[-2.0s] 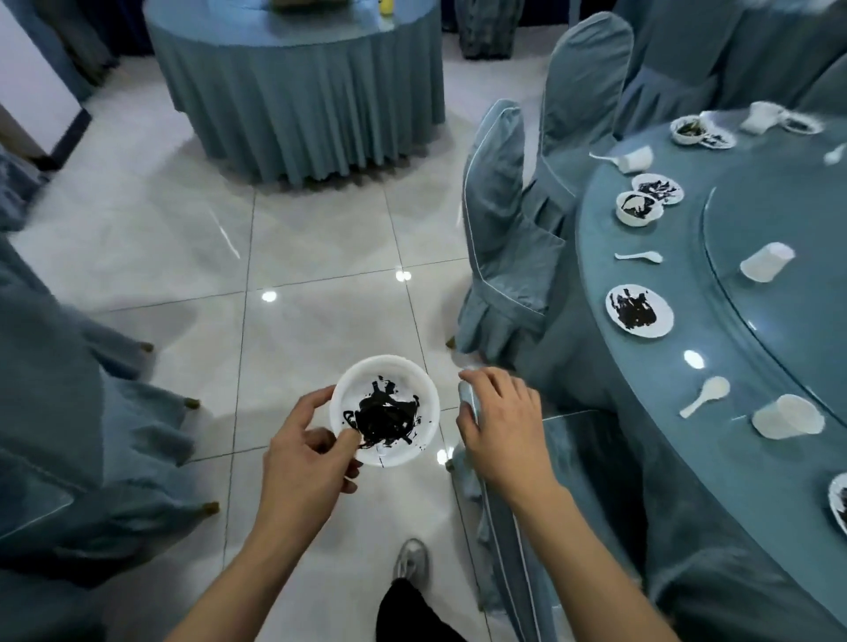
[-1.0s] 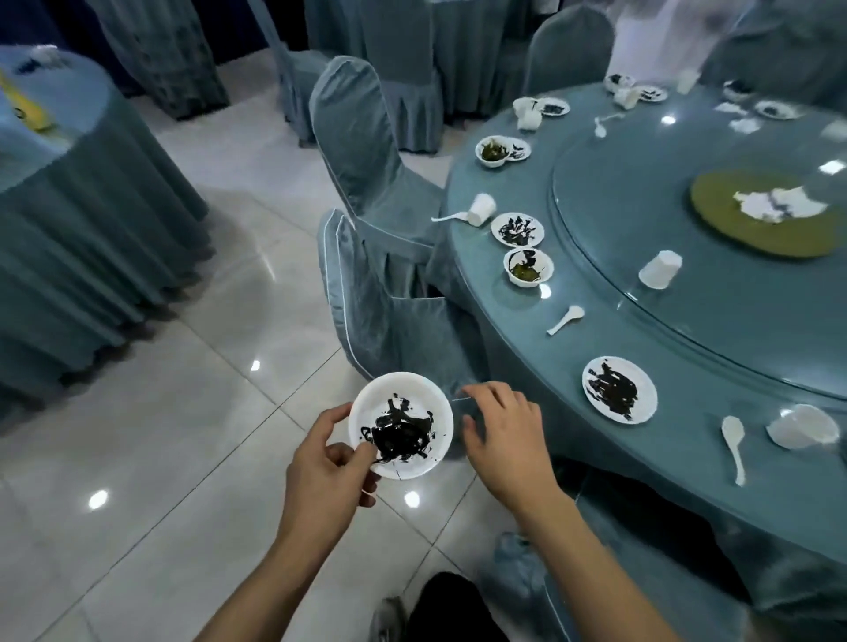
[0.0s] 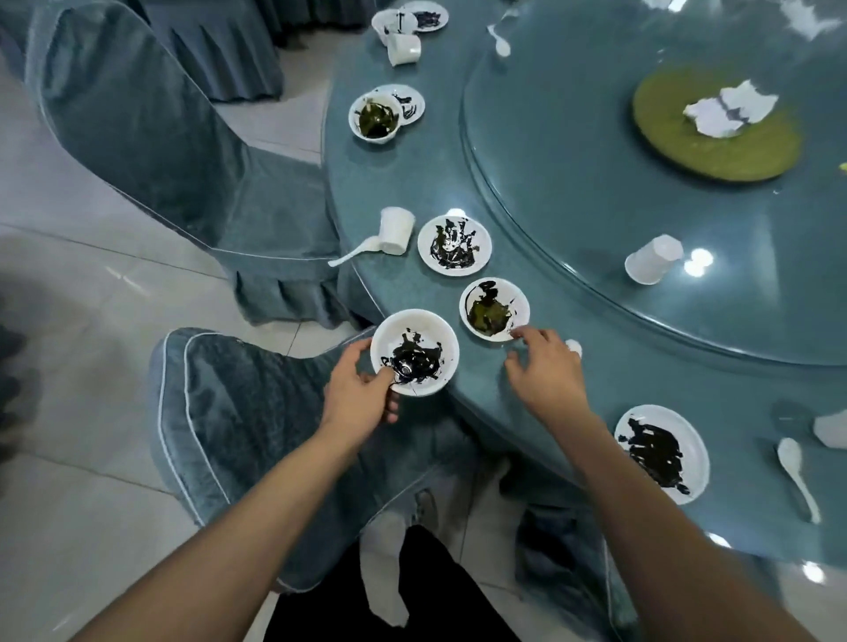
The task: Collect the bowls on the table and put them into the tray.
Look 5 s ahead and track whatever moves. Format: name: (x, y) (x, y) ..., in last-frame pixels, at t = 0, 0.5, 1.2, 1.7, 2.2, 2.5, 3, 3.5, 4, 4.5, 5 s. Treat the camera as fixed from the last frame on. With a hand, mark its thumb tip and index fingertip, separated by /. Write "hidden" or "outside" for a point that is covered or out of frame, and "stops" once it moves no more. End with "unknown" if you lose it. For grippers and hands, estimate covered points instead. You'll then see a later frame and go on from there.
white bowl with dark scraps: (414, 352) (419, 326) hidden hidden hidden hidden hidden hidden hidden hidden hidden
white bowl with green leftovers: (494, 308) (493, 309) (417, 323) (416, 324) (360, 338) (243, 339) outside outside (90, 123) (180, 78) (289, 90)
left hand: (385, 373)/(378, 344) (396, 340)/(389, 322) (389, 339)/(378, 321) (397, 343)/(391, 307) (333, 356)/(325, 306) (212, 364)/(177, 298) outside outside (55, 130)/(48, 73) (157, 82)/(169, 40) (272, 88)/(284, 61)
right hand: (512, 357)/(515, 336) (518, 327)/(530, 316) (454, 312)/(457, 297) (479, 344)/(480, 323) (441, 346)/(440, 325) (367, 340)/(366, 320) (165, 332)/(170, 304) (151, 245)/(156, 222) (209, 153)/(218, 133) (255, 125)/(270, 113) (361, 125)/(377, 129)

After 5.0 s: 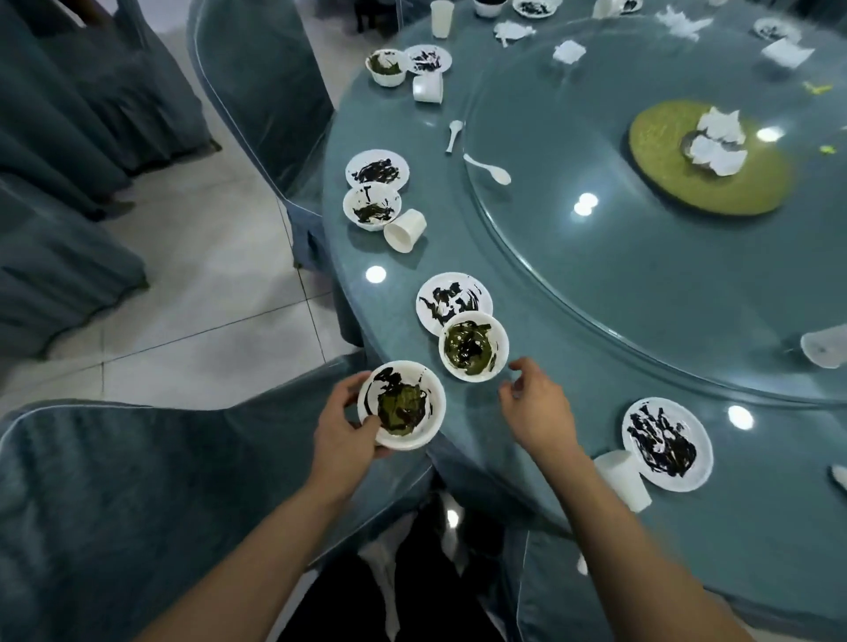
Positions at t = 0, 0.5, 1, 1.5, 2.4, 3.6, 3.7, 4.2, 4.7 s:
white bowl with green leftovers: (401, 404) (413, 367) hidden hidden hidden hidden hidden hidden hidden
white bowl with green leftovers: (472, 345) (484, 338) (413, 366) (415, 371) (68, 492) outside outside (63, 138) (205, 110)
left hand: (381, 417)/(374, 374) (388, 384)/(389, 340) (368, 366)/(372, 355) (394, 391)/(386, 354) (39, 506)/(4, 462) outside outside (59, 136)/(67, 112) (201, 108)/(210, 89)
right hand: (504, 385)/(512, 372) (510, 353)/(511, 353) (452, 348)/(454, 345) (478, 371)/(473, 361) (227, 422)/(228, 402) (79, 272)/(97, 248) (97, 260)/(112, 238) (143, 191)/(162, 175) (266, 175)/(289, 169)

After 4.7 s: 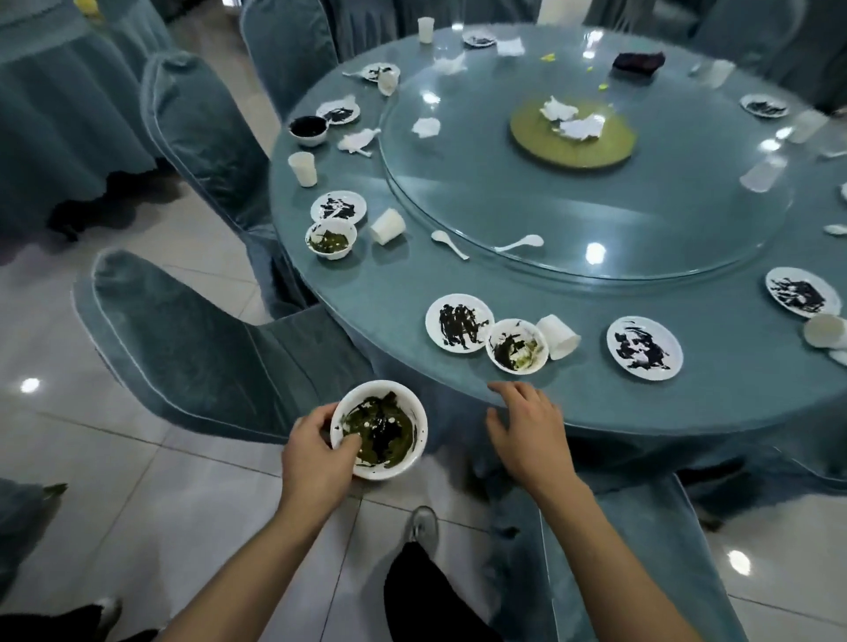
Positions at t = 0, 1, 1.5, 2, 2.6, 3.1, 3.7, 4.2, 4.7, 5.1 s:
white bowl with green leftovers: (379, 429) (385, 283) (382, 266) hidden hidden hidden hidden hidden hidden hidden
white bowl with dark and pale green scraps: (516, 347) (518, 353) (484, 300) (377, 262) (377, 267) (377, 267) hidden hidden hidden hidden
white bowl with green leftovers: (331, 238) (331, 238) (331, 238) (331, 238) (329, 239) (361, 232) (379, 259) (380, 260) (371, 279) (349, 282)
left hand: (355, 434)/(349, 406) (371, 293)/(371, 278) (363, 268)/(362, 256) (338, 262)/(354, 256) (343, 285)/(354, 264) (343, 283)/(354, 272) (365, 269)/(356, 242) (373, 275)/(356, 260) (349, 280)/(347, 263) (324, 269)/(327, 247)
right hand: (493, 414)/(493, 389) (533, 371)/(545, 375) (504, 318)/(505, 314) (401, 252)/(403, 252) (351, 225)/(361, 224) (387, 219)/(385, 219) (395, 257)/(403, 247) (395, 255)/(405, 250) (413, 272)/(423, 265) (400, 279)/(408, 269)

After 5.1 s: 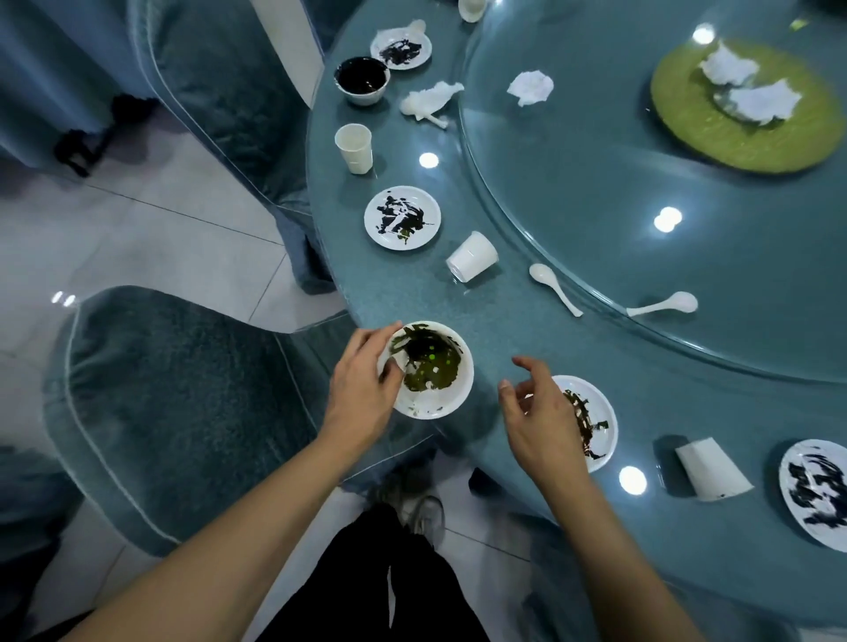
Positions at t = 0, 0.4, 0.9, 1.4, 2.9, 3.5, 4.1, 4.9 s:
white bowl with green leftovers: (426, 369) (323, 384) (139, 335) (62, 253) outside outside (334, 18) hidden
white bowl coated in black sauce: (361, 79) (361, 79) (361, 79) (361, 79) (361, 79) (361, 79) (363, 78) (332, 20)
left hand: (394, 360)/(399, 323) (290, 369)/(280, 331) (89, 324)/(62, 272) (29, 235)/(13, 190) outside outside (332, 15)/(345, 4) outside/(346, 6)
right hand: (503, 382)/(512, 359) (420, 362)/(424, 330) (272, 321)/(275, 285) (197, 275)/(206, 239) (237, 46)/(254, 37) (309, 53)/(331, 55) (342, 83)/(350, 103) (327, 13)/(334, 16)

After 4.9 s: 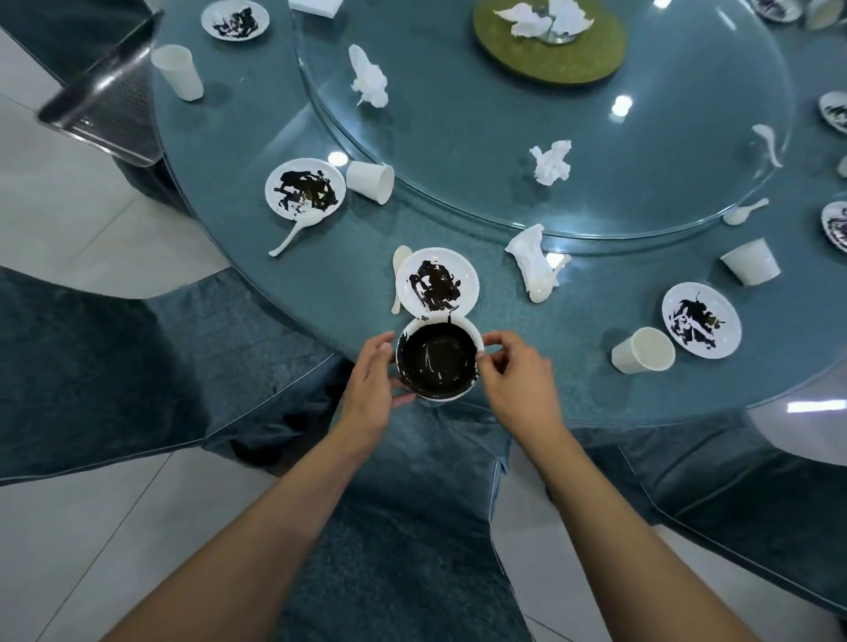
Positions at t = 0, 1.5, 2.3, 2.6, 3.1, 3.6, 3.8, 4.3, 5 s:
white bowl coated in black sauce: (438, 357) (280, 408) outside outside outside outside outside outside (112, 32)
left hand: (386, 347)/(397, 336) (231, 436)/(220, 386) outside outside outside outside outside outside (80, 11)/outside
right hand: (479, 353)/(478, 345) (386, 381)/(381, 343) outside outside outside outside outside outside (113, 11)/(129, 5)

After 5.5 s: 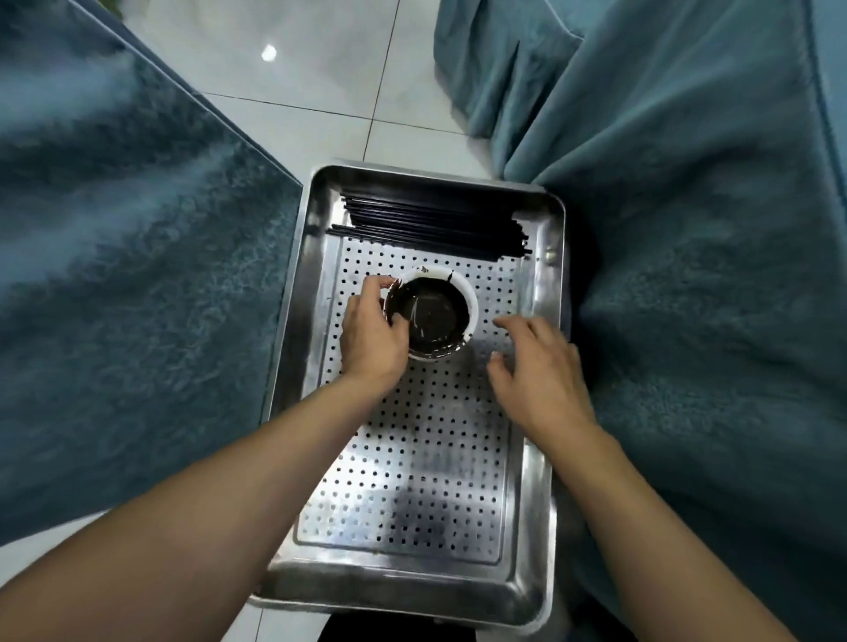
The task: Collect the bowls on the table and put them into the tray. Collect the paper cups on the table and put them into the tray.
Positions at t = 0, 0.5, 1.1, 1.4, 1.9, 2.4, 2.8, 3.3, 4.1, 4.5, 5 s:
white bowl coated in black sauce: (431, 312) (413, 324) stops
left hand: (394, 317)/(393, 283) (397, 341)/(380, 287) (495, 463)/(524, 344) unknown
right hand: (493, 353)/(498, 318) (498, 375)/(501, 328) (656, 497)/(664, 396) unknown

